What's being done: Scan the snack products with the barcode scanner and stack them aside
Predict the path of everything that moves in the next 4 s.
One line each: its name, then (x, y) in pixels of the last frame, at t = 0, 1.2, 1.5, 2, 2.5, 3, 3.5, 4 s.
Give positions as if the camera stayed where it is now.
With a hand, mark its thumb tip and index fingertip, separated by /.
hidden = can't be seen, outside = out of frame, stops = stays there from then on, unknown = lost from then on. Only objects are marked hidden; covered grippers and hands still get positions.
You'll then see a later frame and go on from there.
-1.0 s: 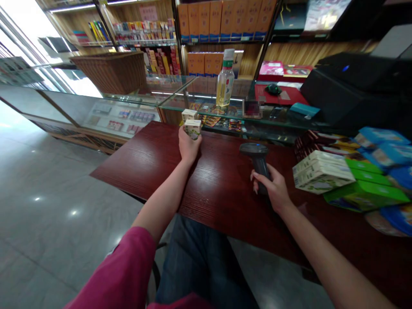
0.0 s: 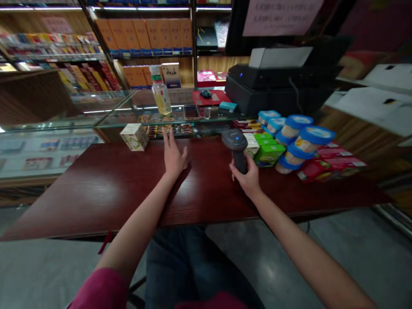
dark gray barcode scanner: hidden (214, 142) (210, 144) (204, 154) (203, 154) (209, 150) stops
white snack carton: (252, 147) (183, 140) (187, 143) (180, 137) (180, 138) (184, 141) (181, 140) (171, 143)
left hand: (184, 148)/(170, 129) (180, 141)/(177, 133) (180, 145)/(180, 137) (180, 137)/(179, 140) (178, 136)/(180, 141) (176, 142)/(178, 138) (179, 145)/(177, 135) (177, 151)/(161, 142)

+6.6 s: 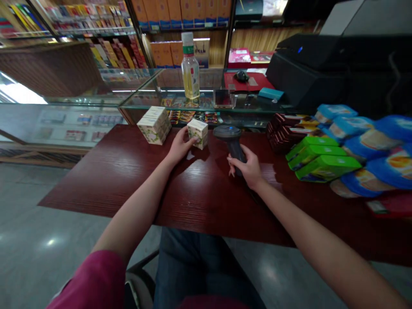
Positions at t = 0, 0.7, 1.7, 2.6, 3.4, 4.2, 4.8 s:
dark gray barcode scanner: (232, 144) (246, 146) (228, 151) (231, 150) (234, 150) (236, 148) (239, 146)
white snack carton: (198, 134) (207, 144) (191, 133) (190, 132) (187, 129) (174, 118) (171, 117)
left hand: (197, 137)/(192, 126) (209, 158)/(205, 142) (199, 133)/(195, 131) (199, 139)/(181, 125) (196, 135)/(175, 125) (181, 124)/(168, 122) (178, 123)/(165, 122)
right hand: (226, 157)/(232, 154) (237, 154)/(243, 151) (223, 165)/(229, 162) (226, 160)/(230, 159) (228, 159)/(231, 159) (230, 157)/(234, 158) (234, 155)/(237, 157)

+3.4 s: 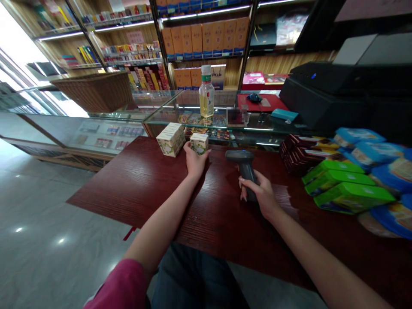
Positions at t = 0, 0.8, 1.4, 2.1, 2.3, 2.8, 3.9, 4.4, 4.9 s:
dark gray barcode scanner: (244, 168) (247, 167) (250, 165) (295, 159) (352, 193) (384, 210) (254, 165) (257, 165) (258, 164)
white snack carton: (200, 144) (189, 133) stops
green snack box: (353, 197) (353, 197) (353, 197) (353, 197) (353, 197) (306, 184) (214, 149) (211, 152) (206, 149)
left hand: (207, 150)/(189, 140) (195, 139)/(183, 137) (192, 138)/(180, 137) (249, 159)/(245, 147) (317, 191)/(318, 168) (295, 191)/(306, 178) (210, 145)/(208, 136) (210, 150)/(205, 136) (204, 151)/(209, 137)
right hand: (238, 177)/(241, 178) (240, 175)/(244, 176) (244, 174)/(248, 176) (274, 177)/(283, 168) (321, 211)/(341, 205) (347, 226)/(359, 220) (254, 170)/(252, 177) (256, 170)/(256, 177) (259, 170)/(258, 177)

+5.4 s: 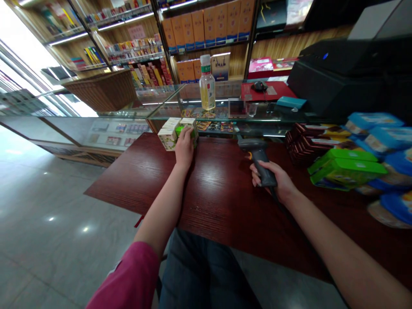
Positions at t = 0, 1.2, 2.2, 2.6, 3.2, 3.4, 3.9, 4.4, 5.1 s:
dark gray barcode scanner: (257, 155) (401, 192) (251, 155) (248, 158) (259, 155) (258, 154) (259, 156) (259, 154) (266, 152)
green snack box: (348, 173) (344, 160) (215, 140) (214, 138) (217, 145) (217, 145) (219, 148) (184, 135) (183, 133)
left hand: (191, 139)/(195, 128) (337, 177)/(352, 163) (210, 135)/(209, 131) (207, 134)/(209, 132) (213, 138)/(210, 129) (213, 141)/(211, 131) (224, 148)/(216, 136) (192, 141)/(189, 132) (190, 138)/(186, 130)
right hand: (257, 162)/(257, 167) (362, 205)/(377, 204) (249, 165)/(250, 166) (244, 169)/(245, 167) (254, 164)/(256, 164) (253, 165)/(255, 166) (254, 165)/(256, 165) (261, 165)/(252, 159) (263, 166)/(261, 159)

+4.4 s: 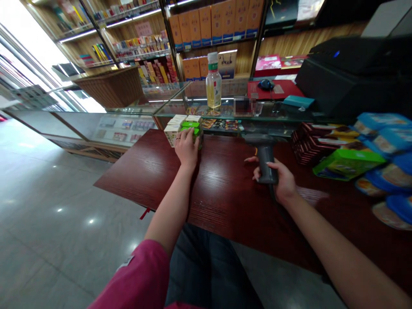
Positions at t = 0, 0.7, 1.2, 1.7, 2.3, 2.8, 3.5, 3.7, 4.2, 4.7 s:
dark gray barcode scanner: (264, 152) (271, 150) (372, 185) (311, 163) (264, 146) (266, 149) (258, 158) (258, 158) (263, 156) (263, 156)
green snack box: (348, 164) (348, 164) (330, 166) (313, 169) (222, 140) (225, 139) (224, 142) (224, 143) (206, 150) (191, 140)
left hand: (197, 137)/(195, 129) (196, 134)/(192, 127) (313, 166)/(326, 146) (301, 173)/(310, 162) (218, 135)/(220, 131) (233, 140)/(228, 132) (218, 131)/(216, 130) (219, 131)/(217, 130) (211, 146)/(206, 141) (192, 149)/(193, 133)
right hand: (266, 162)/(257, 157) (268, 163)/(266, 157) (351, 204)/(350, 187) unknown

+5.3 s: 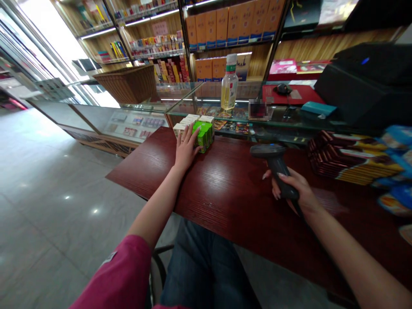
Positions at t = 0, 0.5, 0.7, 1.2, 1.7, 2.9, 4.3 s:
dark gray barcode scanner: (276, 165) (295, 160) (335, 182) (405, 211) (310, 183) (268, 159) (314, 169)
flat brown and yellow snack packet: hidden hidden hidden (366, 145) (254, 148) (235, 148) (188, 154)
left hand: (199, 147)/(200, 129) (221, 162)/(231, 144) (261, 178)/(279, 160) (335, 166)/(364, 154) (240, 151)/(240, 146) (225, 149)/(231, 145) (197, 171)/(197, 154)
right hand: (276, 172)/(270, 174) (286, 176)/(288, 169) (316, 200)/(324, 186) (386, 239)/(392, 218) (308, 206)/(304, 189) (262, 172)/(263, 169) (304, 185)/(306, 179)

